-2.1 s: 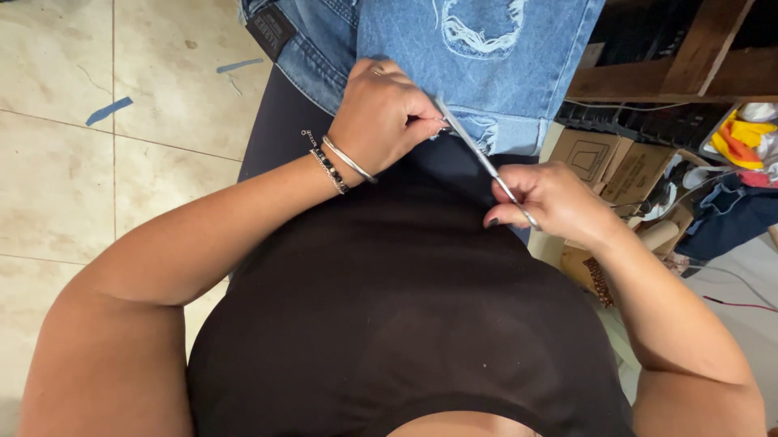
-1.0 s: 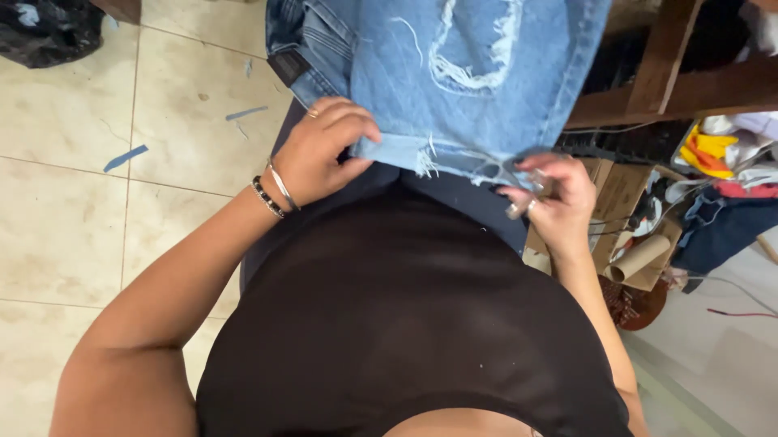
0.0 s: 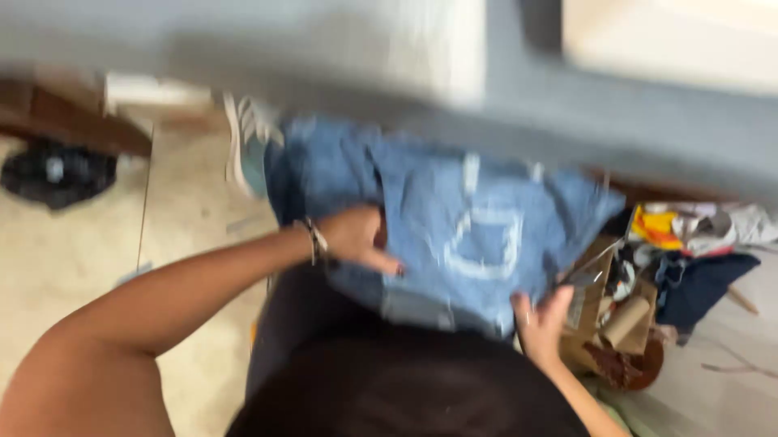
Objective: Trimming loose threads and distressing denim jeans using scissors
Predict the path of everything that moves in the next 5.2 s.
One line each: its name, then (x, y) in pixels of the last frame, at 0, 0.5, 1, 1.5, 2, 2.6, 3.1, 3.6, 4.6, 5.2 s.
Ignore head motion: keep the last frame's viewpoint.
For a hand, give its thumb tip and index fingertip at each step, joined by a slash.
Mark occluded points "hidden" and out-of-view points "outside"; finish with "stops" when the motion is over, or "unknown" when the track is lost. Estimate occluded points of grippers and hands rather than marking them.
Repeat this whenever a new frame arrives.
silver metal scissors: (581, 279) (589, 276) (597, 273) (658, 280) (598, 308) (578, 358) (576, 325) (514, 342) (516, 392) (535, 399)
ripped blue denim shorts: (425, 212) (432, 220) (443, 228) (452, 248) (446, 256) (433, 282) (433, 282) (429, 271) (438, 282) (437, 278)
left hand: (400, 275)/(397, 255) (392, 251)/(395, 244) (422, 237)/(423, 237) (448, 237)/(441, 203) (420, 256)/(414, 245) (450, 364)/(454, 337) (506, 374)/(518, 358) (464, 338)/(451, 331) (486, 335)/(477, 339) (465, 361)/(456, 358)
right hand: (523, 297)/(549, 288) (506, 311)/(524, 293) (548, 285)/(567, 275) (581, 274)/(590, 284) (527, 325)/(543, 326) (532, 411)/(538, 362) (533, 344)/(542, 345) (484, 347)/(504, 345) outside outside

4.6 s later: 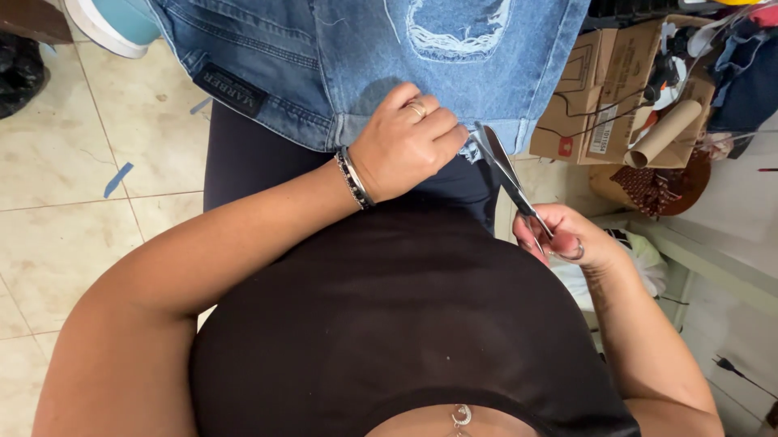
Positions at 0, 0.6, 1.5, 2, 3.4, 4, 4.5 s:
silver metal scissors: (518, 197) (542, 198) (521, 192) (509, 191) (570, 100) (506, 111) (478, 162)
left hand: (462, 122)/(454, 135) (441, 166)/(431, 168) (462, 122)/(450, 124) (449, 103)/(450, 127) (455, 166)/(444, 156) (427, 174)/(431, 145) (418, 183)/(411, 170)
right hand: (574, 246)/(527, 245) (596, 247)/(540, 245) (576, 230)/(528, 248) (544, 234)/(514, 239) (496, 152)/(513, 130) (462, 152)/(467, 147) (454, 177)/(458, 164)

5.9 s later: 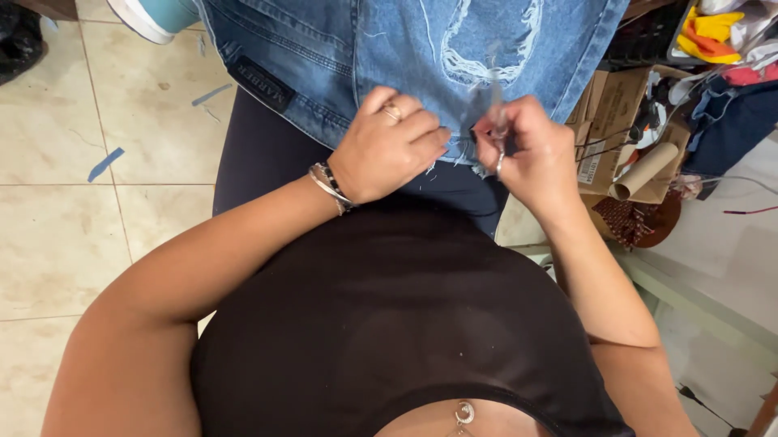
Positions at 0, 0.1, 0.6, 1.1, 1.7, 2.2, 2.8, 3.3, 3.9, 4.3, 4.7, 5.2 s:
silver metal scissors: (497, 115) (508, 109) (473, 140) (470, 162) (476, 169) (525, 81) (474, 68) (474, 68) (474, 68) (474, 68) (490, 107) (514, 220)
ripped blue denim shorts: (407, 58) (407, 61) (407, 64) (409, 62) (410, 63) (408, 63) (406, 62) (407, 72) (403, 71) (406, 73) (402, 70) (408, 83)
left hand: (448, 140)/(440, 139) (450, 137)/(441, 140) (448, 141)/(441, 146) (433, 172)/(432, 158) (438, 185)/(421, 170) (382, 155)/(339, 179) (422, 159)/(417, 165) (424, 154)/(418, 169) (425, 158)/(410, 189) (443, 175)/(432, 187) (443, 171)/(422, 188) (442, 175)/(423, 193)
right hand: (472, 137)/(486, 126) (474, 135)/(494, 130) (462, 152)/(479, 144) (469, 184)/(480, 174) (486, 197)/(493, 180) (534, 144)/(552, 91) (458, 161)/(457, 154) (440, 162)/(444, 164) (452, 166)/(460, 169) (513, 134)/(507, 122) (525, 151)/(520, 108) (545, 274)/(554, 262)

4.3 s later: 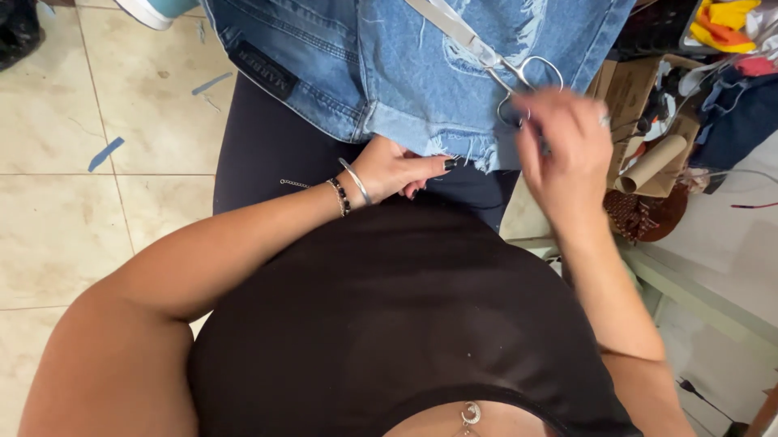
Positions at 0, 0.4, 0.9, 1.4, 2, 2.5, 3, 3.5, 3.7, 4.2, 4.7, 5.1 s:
silver metal scissors: (486, 53) (497, 93) (521, 210) (515, 196) (502, 200) (499, 201) (497, 203) (557, 198) (533, 195) (470, 140) (442, 160) (484, 163)
left hand: (449, 165)/(437, 177) (448, 160)/(427, 178) (448, 165)/(427, 182) (447, 170)/(428, 185) (437, 171)/(434, 174) (439, 167)/(419, 183) (437, 170)/(423, 182) (429, 166)/(427, 170) (427, 177)/(413, 184) (459, 157)/(434, 174) (433, 164)/(415, 170) (419, 163)/(402, 181)
right hand: (522, 121)/(516, 109) (534, 139)/(529, 94) (552, 266)/(562, 253) (538, 248)/(555, 230) (528, 248)/(543, 238) (524, 247)/(539, 242) (518, 246)/(537, 242) (605, 249)/(556, 241) (551, 251)/(535, 234) (462, 164)/(477, 138) (455, 166)/(464, 151) (470, 182)/(484, 160)

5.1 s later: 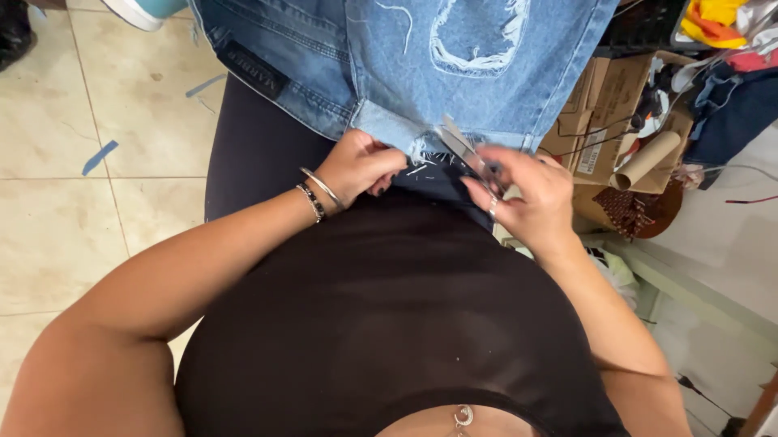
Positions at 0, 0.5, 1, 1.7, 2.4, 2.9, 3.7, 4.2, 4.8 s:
silver metal scissors: (474, 160) (488, 155) (474, 158) (490, 168) (465, 151) (463, 154) (469, 174) (534, 170) (526, 190)
ripped blue denim shorts: (399, 58) (401, 52) (400, 42) (395, 41) (390, 36) (388, 52) (400, 50) (402, 64) (407, 62)
left hand: (410, 162)/(393, 179) (409, 164)/(402, 166) (420, 164)/(430, 148) (471, 175)/(457, 157) (426, 187)/(415, 169) (415, 173)/(417, 147) (412, 169)/(407, 149) (379, 141)/(334, 174) (393, 166)/(399, 183)
right hand: (461, 179)/(475, 157) (462, 183)/(470, 162) (472, 191)/(474, 176) (478, 204)/(476, 186) (477, 195)/(479, 162) (453, 190)/(445, 151) (470, 210)/(481, 196) (560, 216)/(602, 174) (561, 220)/(577, 176)

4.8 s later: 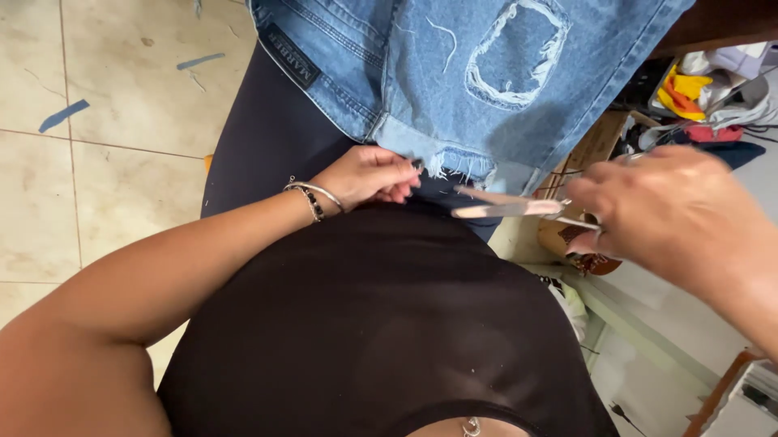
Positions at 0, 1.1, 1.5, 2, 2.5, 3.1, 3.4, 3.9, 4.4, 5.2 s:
silver metal scissors: (541, 208) (617, 150) (610, 160) (591, 133) (561, 134) (550, 147) (539, 143) (552, 141) (540, 139) (547, 143)
ripped blue denim shorts: (444, 70) (464, 59) (464, 59) (440, 57) (440, 58) (441, 66) (442, 66) (442, 68) (439, 67) (434, 68)
left hand: (417, 167)/(417, 184) (543, 140)/(553, 156) (531, 166)/(538, 162) (402, 163)/(396, 151) (449, 135)/(436, 128) (450, 135)/(442, 119) (453, 137)/(444, 122) (454, 137)/(443, 123) (454, 137)/(443, 121) (448, 145)/(436, 126)
right hand: (572, 240)/(590, 202) (672, 194)/(713, 160) (564, 148)/(536, 133) (597, 125)/(549, 129) (505, 134)/(502, 130) (510, 134)/(489, 136) (497, 134)/(481, 141) (508, 133)/(488, 140) (495, 148)/(481, 162) (508, 130)/(487, 142)

